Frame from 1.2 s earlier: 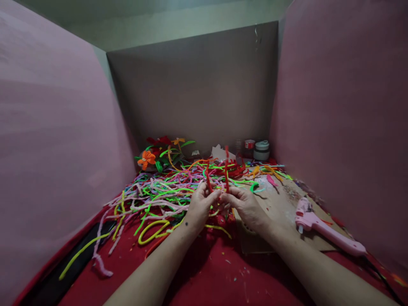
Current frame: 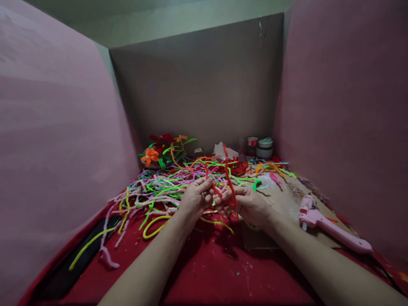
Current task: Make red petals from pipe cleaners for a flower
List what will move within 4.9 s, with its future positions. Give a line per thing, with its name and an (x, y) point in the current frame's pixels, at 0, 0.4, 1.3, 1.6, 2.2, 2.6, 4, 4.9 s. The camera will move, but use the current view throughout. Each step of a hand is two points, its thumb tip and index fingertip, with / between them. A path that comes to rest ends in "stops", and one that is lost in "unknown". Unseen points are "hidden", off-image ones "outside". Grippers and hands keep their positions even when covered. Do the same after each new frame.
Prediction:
red pipe cleaner: (232, 196) (237, 203) (242, 215) (250, 212) (249, 212) (248, 212) (248, 214) (229, 219)
scissors with red and yellow handles: (163, 226) (163, 226) (163, 226) (163, 226) (160, 234) (151, 242) (204, 201) (214, 204)
left hand: (214, 179)/(210, 186) (224, 185)/(217, 196) (224, 186)/(214, 197) (191, 181)/(190, 188) (164, 233)/(169, 226) (152, 240)/(154, 235) (195, 206)/(203, 194) (204, 216)/(213, 199)
right hand: (230, 202)/(226, 200) (221, 198)/(222, 197) (220, 203)/(224, 204) (226, 198)/(234, 202) (227, 201)/(234, 202) (227, 201)/(236, 204) (227, 196)/(227, 202) (226, 195)/(223, 200)

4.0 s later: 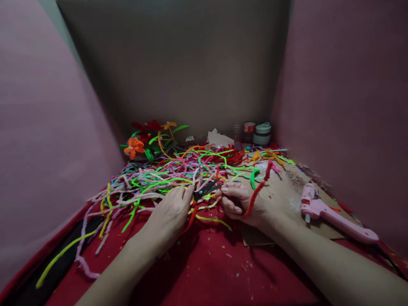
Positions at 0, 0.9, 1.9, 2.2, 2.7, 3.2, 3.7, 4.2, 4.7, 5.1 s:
red pipe cleaner: (248, 211) (225, 218) (227, 218) (226, 220) (225, 222) (224, 224) (224, 226) (220, 226) (215, 232) (212, 220)
scissors with red and yellow handles: (196, 198) (208, 202) (209, 204) (210, 204) (210, 204) (210, 204) (210, 206) (199, 197) (196, 198) (192, 197)
left hand: (187, 203)/(196, 189) (197, 213)/(207, 194) (201, 217)/(208, 202) (204, 216)/(214, 202) (203, 212)/(210, 199) (205, 212)/(212, 198) (207, 213)/(211, 204) (210, 207)/(210, 198) (215, 209)/(207, 195) (213, 207)/(203, 194)
right hand: (223, 191)/(224, 198) (222, 190)/(218, 195) (221, 191)/(218, 195) (221, 191)/(218, 196) (219, 194)/(216, 199) (220, 196)/(217, 200) (219, 197)/(217, 202) (216, 194)/(212, 200) (217, 193)/(216, 196) (220, 194)/(221, 194)

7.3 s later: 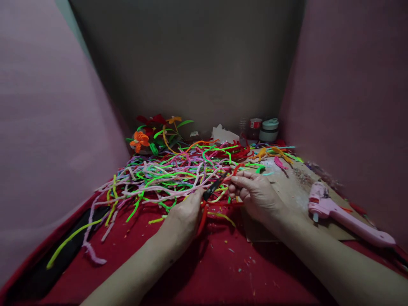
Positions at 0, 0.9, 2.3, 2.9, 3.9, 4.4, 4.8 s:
red pipe cleaner: (233, 174) (233, 176) (233, 176) (233, 177) (219, 197) (218, 205) (214, 208)
left hand: (198, 205)/(207, 189) (197, 207)/(204, 189) (197, 208)/(205, 188) (196, 209)/(205, 189) (217, 203)/(213, 188) (220, 209)/(217, 192) (218, 208)/(216, 193)
right hand: (231, 179)/(235, 180) (231, 180)/(238, 179) (230, 183)/(235, 184) (229, 183)/(236, 185) (221, 196)/(223, 194) (219, 193)/(223, 192) (225, 185)/(228, 186)

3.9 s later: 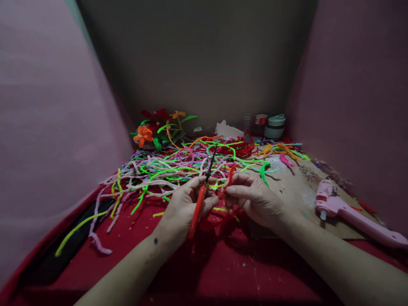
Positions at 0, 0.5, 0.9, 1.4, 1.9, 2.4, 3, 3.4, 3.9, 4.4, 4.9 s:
red pipe cleaner: (224, 191) (223, 200) (219, 202) (213, 227) (209, 232) (201, 230) (206, 222) (215, 205) (230, 185) (234, 178) (233, 178)
scissors with red and yellow handles: (205, 187) (209, 186) (207, 186) (206, 184) (205, 184) (203, 182) (202, 180) (202, 182) (209, 196) stops
left hand: (223, 197)/(218, 183) (226, 203)/(222, 187) (224, 203)/(221, 187) (222, 200)/(222, 200) (218, 202)/(220, 205) (217, 199)/(218, 198) (217, 198)/(216, 182) (219, 199)/(212, 181) (214, 206)/(214, 194) (203, 205)/(209, 191) (203, 204)/(209, 192)
right hand: (227, 191)/(229, 189) (225, 187)/(229, 187) (231, 180)/(234, 181) (225, 186)/(218, 183) (224, 191)/(221, 190) (224, 191)/(224, 191) (222, 194)/(224, 195) (220, 197)/(219, 197) (226, 184)/(229, 191) (232, 179)/(230, 179) (232, 181)/(232, 182)

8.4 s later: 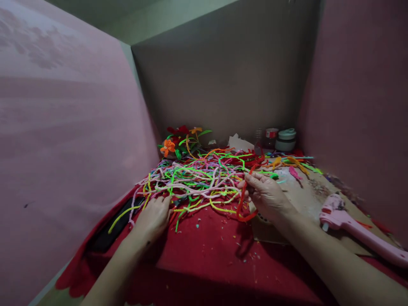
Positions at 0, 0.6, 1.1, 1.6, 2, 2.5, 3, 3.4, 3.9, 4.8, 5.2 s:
red pipe cleaner: (240, 207) (245, 193) (236, 196) (237, 184) (236, 185) (232, 182) (225, 179) stops
left hand: (172, 208)/(174, 202) (240, 192)/(240, 193) (244, 192)/(242, 196) (236, 188)/(238, 183) (240, 189)/(241, 191) (238, 189)/(238, 183) (232, 182)/(231, 185) (231, 180)/(230, 184) (234, 184)/(232, 190) (230, 181)/(223, 190) (233, 184)/(225, 188)
right hand: (245, 175)/(245, 181) (255, 168)/(254, 172) (259, 163)/(258, 166) (241, 175)/(240, 181) (235, 182)/(232, 182) (230, 195)/(228, 200) (232, 193)/(228, 198) (232, 193)/(231, 191) (230, 197)/(232, 198) (228, 198)/(233, 204) (229, 194)/(231, 199)

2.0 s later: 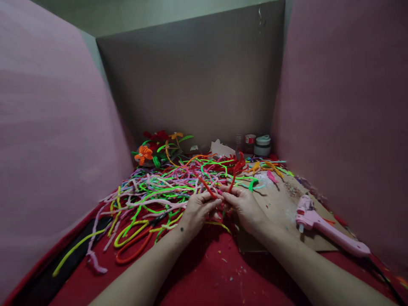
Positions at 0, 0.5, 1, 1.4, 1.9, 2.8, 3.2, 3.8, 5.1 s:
red pipe cleaner: (220, 196) (217, 193) (209, 190) (208, 190) (209, 190) (207, 193) (207, 191) (207, 195) (216, 200)
left hand: (225, 200)/(226, 202) (223, 200)/(223, 193) (216, 193)/(216, 196) (216, 191)/(215, 195) (219, 195)/(216, 201) (214, 192)/(208, 202) (217, 195)/(210, 200) (215, 193)/(210, 200) (214, 201)/(215, 200)
right hand: (220, 193)/(216, 192) (214, 208)/(212, 213) (217, 205)/(213, 212) (216, 205)/(215, 202) (214, 210)/(216, 211) (213, 211)/(218, 217) (213, 206)/(216, 212) (213, 207)/(214, 212) (215, 203)/(218, 208)

